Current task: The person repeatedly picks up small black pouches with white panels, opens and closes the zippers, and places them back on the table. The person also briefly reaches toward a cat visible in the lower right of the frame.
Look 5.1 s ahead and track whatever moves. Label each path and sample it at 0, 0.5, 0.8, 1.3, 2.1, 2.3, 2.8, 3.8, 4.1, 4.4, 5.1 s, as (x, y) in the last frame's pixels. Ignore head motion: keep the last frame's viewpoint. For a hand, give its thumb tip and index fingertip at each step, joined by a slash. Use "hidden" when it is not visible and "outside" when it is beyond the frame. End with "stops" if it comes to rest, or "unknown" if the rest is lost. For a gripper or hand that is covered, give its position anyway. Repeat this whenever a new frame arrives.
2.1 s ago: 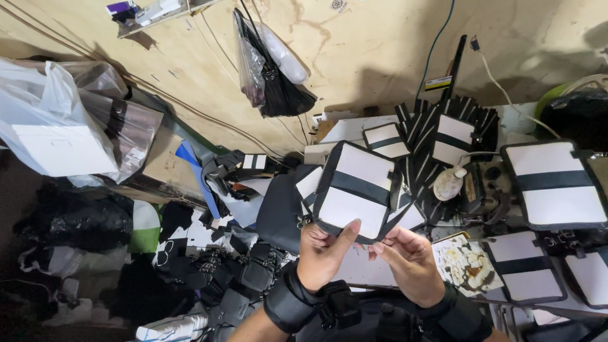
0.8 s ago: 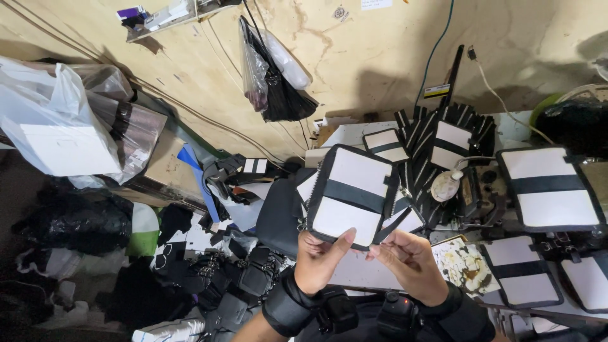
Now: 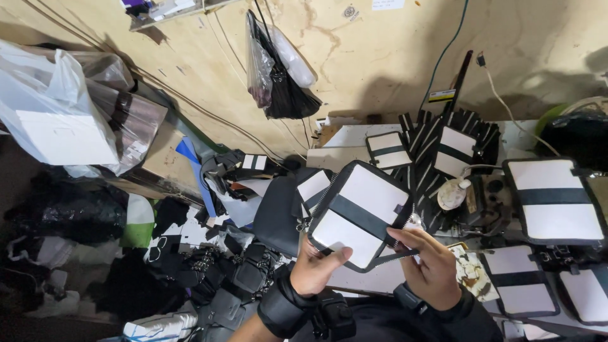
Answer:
black zippered pouch with white panels: (360, 216) (355, 215) (349, 210) (347, 209) (349, 211) (349, 212) (348, 214) (346, 214) (347, 214) (347, 215) (354, 224)
left hand: (352, 247)/(353, 231) (351, 248)/(347, 222) (346, 243)/(339, 219) (348, 245)/(346, 220) (350, 250)/(350, 229) (350, 251)/(350, 228) (349, 253)/(352, 236) (348, 252)/(348, 236) (350, 252)/(349, 238) (350, 254)/(347, 242) (350, 263)/(351, 235)
right hand: (402, 247)/(391, 231) (397, 239)/(401, 237) (377, 258)/(375, 250) (380, 255)/(374, 248) (387, 241)/(393, 231) (386, 240)/(393, 235) (383, 238)/(393, 237) (374, 256)/(377, 262) (374, 259)/(381, 265) (369, 266)/(382, 270) (382, 262)/(412, 275)

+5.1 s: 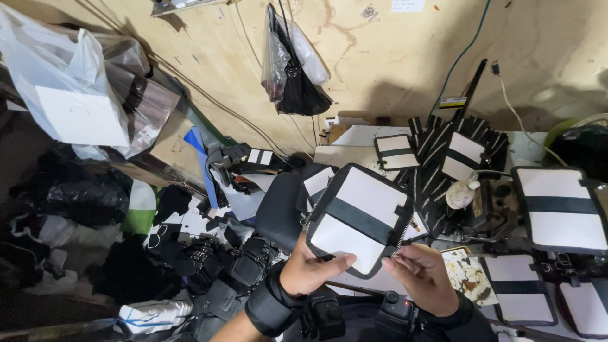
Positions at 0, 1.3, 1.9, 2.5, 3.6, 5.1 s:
black zippered pouch with white panels: (360, 220) (355, 221) (346, 223) (352, 225) (353, 254) (363, 256)
left hand: (355, 257)/(358, 230) (353, 257)/(354, 232) (344, 253)/(342, 250) (321, 239)/(341, 227) (342, 222)/(343, 223) (345, 224)/(344, 223)
right hand: (385, 261)/(414, 276) (385, 249)/(382, 263) (362, 257)/(368, 266) (370, 245)/(361, 235) (382, 247)/(377, 239) (385, 243)/(382, 247)

